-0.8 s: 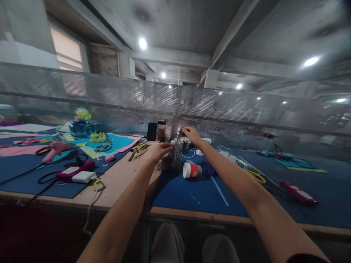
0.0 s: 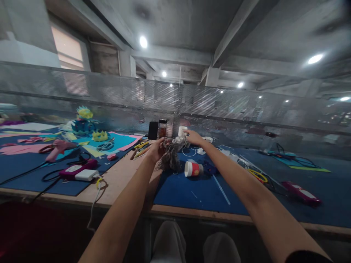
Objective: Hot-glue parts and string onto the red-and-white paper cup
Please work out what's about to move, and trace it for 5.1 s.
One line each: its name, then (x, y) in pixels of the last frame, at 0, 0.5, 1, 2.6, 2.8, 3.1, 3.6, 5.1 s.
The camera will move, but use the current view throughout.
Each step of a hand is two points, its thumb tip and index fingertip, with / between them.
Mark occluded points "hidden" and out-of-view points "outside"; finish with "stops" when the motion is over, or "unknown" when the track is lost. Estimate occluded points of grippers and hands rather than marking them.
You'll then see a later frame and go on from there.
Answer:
tangled bundle of grey twine: (171, 154) (171, 154) (173, 152) (170, 159) (171, 159) (166, 161) (173, 156) (164, 153)
left hand: (165, 138)/(167, 139) (163, 137)/(163, 137) (177, 147)/(174, 140) unknown
right hand: (184, 135)/(181, 133) (177, 140)/(176, 141) (185, 124)/(183, 128) (184, 139)/(182, 137) (180, 145)/(178, 144) (174, 164)/(173, 162) (181, 137)/(181, 139) (173, 164)/(172, 163)

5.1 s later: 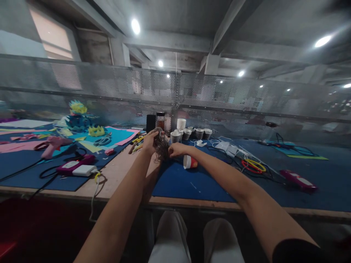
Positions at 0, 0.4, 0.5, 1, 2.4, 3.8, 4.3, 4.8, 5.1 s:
length of grey twine: hidden hidden hidden hidden (171, 127) (171, 128) (173, 128) (162, 133) (169, 132)
left hand: (160, 133)/(161, 130) (154, 135)/(153, 131) (152, 134)/(151, 132) (158, 139)/(158, 137) (146, 128)/(146, 128) (144, 126)/(142, 128) (134, 129)/(134, 129) (155, 126)/(158, 127) (163, 130)/(165, 132)
right hand: (171, 157)/(171, 156) (180, 122)/(178, 124) (184, 117)/(183, 118) (189, 110)/(188, 110) (195, 114)/(194, 117) (194, 120)/(196, 121) (207, 119)/(207, 118) (169, 130)/(167, 126) (169, 132)/(169, 136)

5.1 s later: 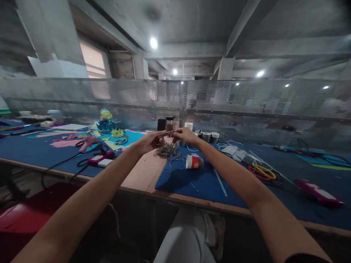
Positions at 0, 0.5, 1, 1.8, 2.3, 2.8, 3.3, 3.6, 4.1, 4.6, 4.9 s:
length of grey twine: (170, 134) (170, 131) (186, 127) (206, 123) (209, 125) (204, 120) (191, 133) (195, 146) (199, 141) (194, 150) (195, 144)
left hand: (165, 132)/(167, 134) (163, 134)/(164, 135) (172, 129)/(171, 131) (169, 129)/(168, 130) (161, 132)/(159, 132) (144, 127)/(143, 124) (180, 146)/(184, 132) (199, 151)/(197, 149) (192, 145)/(189, 148) (198, 149)/(193, 150) (197, 154)/(199, 145)
right hand: (170, 134)/(171, 138) (177, 131)/(176, 132) (204, 117)/(205, 122) (247, 111)/(247, 114) (266, 117)/(267, 117) (272, 112)/(273, 111) (200, 131)/(201, 134) (195, 144)/(196, 148) (207, 139)/(207, 140) (193, 151)/(192, 150) (201, 133)/(198, 137)

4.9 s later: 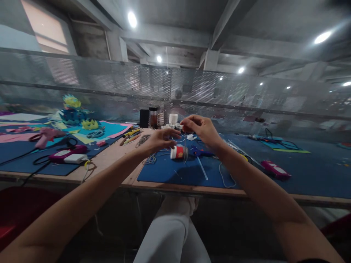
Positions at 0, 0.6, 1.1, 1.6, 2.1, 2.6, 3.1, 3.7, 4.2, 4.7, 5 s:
red-and-white paper cup: (179, 153) (179, 153) (179, 153) (182, 146) (184, 142) (184, 140) (187, 141) (186, 140) stops
length of grey twine: (178, 131) (182, 122) (187, 161) (192, 149) (190, 139) (192, 142) (193, 142) (191, 143) (190, 144) stops
left hand: (180, 142)/(183, 134) (161, 120)/(164, 118) (161, 143)/(161, 143) (180, 146)/(179, 147) (181, 142)/(180, 142) (183, 145)/(183, 142) (186, 144)/(186, 142) stops
right hand: (183, 119)/(181, 125) (211, 118)/(204, 126) (199, 133)/(195, 132) (192, 140)/(189, 140) (194, 136)/(189, 134) (197, 138)/(192, 136) (197, 139)/(192, 137) (196, 140)/(192, 138) (195, 142)/(191, 139) stops

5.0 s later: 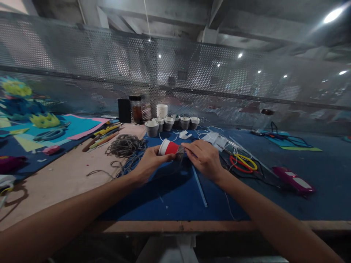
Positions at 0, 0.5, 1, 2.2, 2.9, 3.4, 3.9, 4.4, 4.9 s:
red-and-white paper cup: (172, 149) (169, 147) (162, 143) (159, 140) (158, 140) (159, 140) (159, 140) (161, 141) (163, 143)
length of grey twine: (180, 154) (179, 155) (173, 159) (169, 159) (169, 159) (169, 159) (169, 159) (170, 160) (177, 154)
blue hot glue gun: (193, 157) (193, 157) (194, 157) (190, 150) (189, 152) (189, 153) (190, 151) (193, 147) (198, 144)
left hand: (178, 156)/(175, 152) (175, 153)/(173, 149) (169, 147)/(166, 144) (169, 147)/(166, 143) (167, 146)/(165, 141) (167, 146)/(165, 141) (168, 147)/(165, 141) (169, 148)/(166, 142) (171, 148)/(169, 144)
right hand: (188, 150)/(182, 145) (188, 150)/(182, 147) (201, 160)/(197, 153) (185, 156)/(192, 160) (184, 159)/(193, 162) (184, 159)/(192, 163) (184, 156)/(193, 160) (186, 152)/(189, 156) (181, 151)/(185, 152)

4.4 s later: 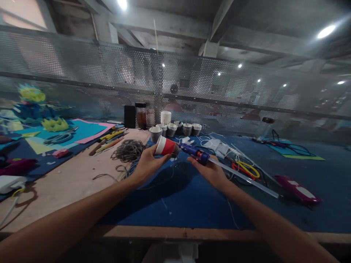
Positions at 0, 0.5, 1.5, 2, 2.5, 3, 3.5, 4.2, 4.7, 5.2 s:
red-and-white paper cup: (167, 147) (170, 148) (174, 154) (176, 155) (176, 158) stops
length of grey twine: (174, 165) (181, 160) (186, 157) (187, 157) stops
blue hot glue gun: (196, 153) (201, 150) (202, 148) (204, 147) (203, 150) (206, 146) (203, 145) stops
left hand: (173, 154)/(171, 148) (176, 154)/(173, 150) (180, 159)/(178, 156) (181, 161)/(179, 159) (182, 162)/(180, 159) (182, 162)/(180, 159) (183, 165)/(181, 161) stops
right hand: (190, 158)/(193, 162) (185, 157)/(189, 158) (189, 155)/(190, 156) (190, 153)/(191, 155) (190, 154)/(191, 155) (191, 153)/(191, 154) (189, 151)/(191, 153) (190, 154)/(191, 154) stops

